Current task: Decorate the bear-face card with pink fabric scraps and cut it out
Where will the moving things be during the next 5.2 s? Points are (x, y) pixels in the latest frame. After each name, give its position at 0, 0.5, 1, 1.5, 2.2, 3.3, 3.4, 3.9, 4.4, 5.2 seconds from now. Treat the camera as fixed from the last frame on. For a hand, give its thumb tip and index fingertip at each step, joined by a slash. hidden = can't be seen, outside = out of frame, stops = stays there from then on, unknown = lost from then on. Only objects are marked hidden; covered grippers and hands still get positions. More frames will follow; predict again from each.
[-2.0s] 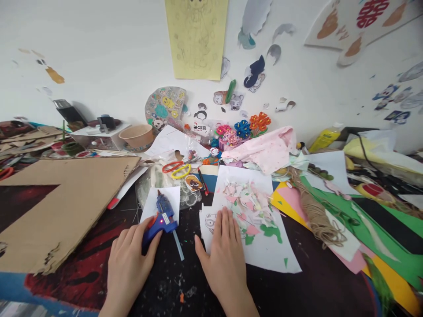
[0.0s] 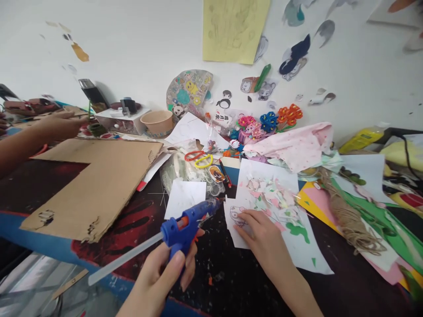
blue hot glue gun: (187, 225) (205, 224) (213, 229) (209, 227) (211, 225) (207, 231) (201, 234) (193, 237) (194, 244) (195, 245)
left hand: (186, 246)/(197, 242) (206, 236)/(213, 238) (213, 243)/(220, 244) (210, 240)/(216, 245) (217, 235)/(223, 241) (210, 241)/(214, 240) (205, 243)/(210, 243) (198, 251)/(207, 252) (201, 261)/(210, 303) (200, 263)/(208, 270)
right hand: (239, 223)/(238, 217) (245, 217)/(241, 217) (247, 211)/(245, 215) (248, 211)/(246, 214) (253, 210)/(251, 213) (251, 212)/(250, 214) (249, 214)/(247, 214) (250, 213)/(248, 213) (260, 207)/(261, 208) (247, 224)/(239, 219)

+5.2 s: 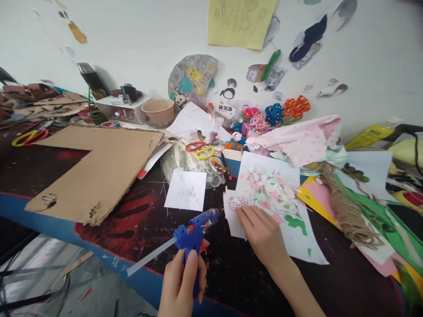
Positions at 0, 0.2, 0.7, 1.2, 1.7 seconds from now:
blue hot glue gun: (194, 232) (194, 230) (196, 231) (194, 227) (210, 222)
left hand: (198, 248)/(205, 255) (199, 247)/(204, 267) (204, 247)/(210, 267) (197, 242)/(205, 244) (217, 236)/(218, 237)
right hand: (245, 214)/(238, 210) (245, 214)/(237, 210) (244, 214)/(237, 211) (242, 212)/(237, 209) (243, 196)/(243, 201)

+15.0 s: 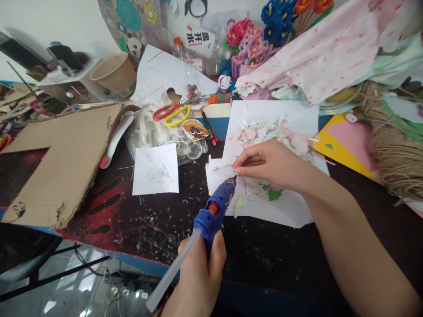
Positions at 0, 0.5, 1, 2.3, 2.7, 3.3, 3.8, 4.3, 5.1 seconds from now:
blue hot glue gun: hidden (212, 211) (199, 213) (160, 225) (165, 237) (149, 208) (155, 192) stops
white bear-face card: (223, 175) (223, 174) (227, 177) (219, 180) (221, 183) (219, 186) stops
right hand: (237, 170)/(236, 174) (236, 170)/(236, 174) (236, 171)/(236, 174) (243, 175)/(228, 179) (254, 186)/(228, 185) (270, 204)/(217, 185) (275, 205)/(216, 182) (240, 213)/(220, 181) (243, 212)/(223, 179)

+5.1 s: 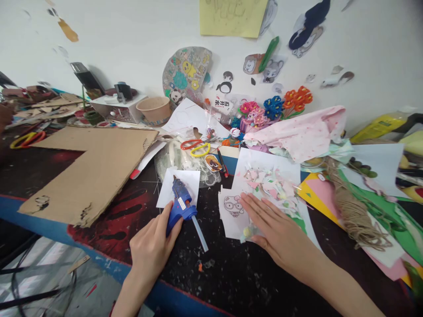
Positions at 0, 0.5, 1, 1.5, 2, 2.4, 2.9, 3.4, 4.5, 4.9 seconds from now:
white bear-face card: (233, 209) (233, 209) (233, 209) (233, 209) (233, 209) (234, 209) (237, 210) (271, 208) (304, 242) (303, 243)
left hand: (177, 219)/(172, 203) (177, 219)/(172, 203) (178, 218)/(172, 204) (178, 217)/(171, 202) (181, 219)/(174, 203) (182, 230)/(180, 218) (236, 238)/(237, 231) (249, 217)/(250, 214) (278, 243)/(281, 233) (277, 243)/(279, 231)
right hand: (251, 233)/(241, 203) (247, 236)/(234, 209) (257, 236)/(250, 208) (268, 244)/(256, 236) (251, 228)/(245, 213) (245, 196)/(241, 193) (251, 186)/(247, 191) (362, 259)/(359, 242) (286, 261)/(288, 236) (287, 262)/(294, 239)

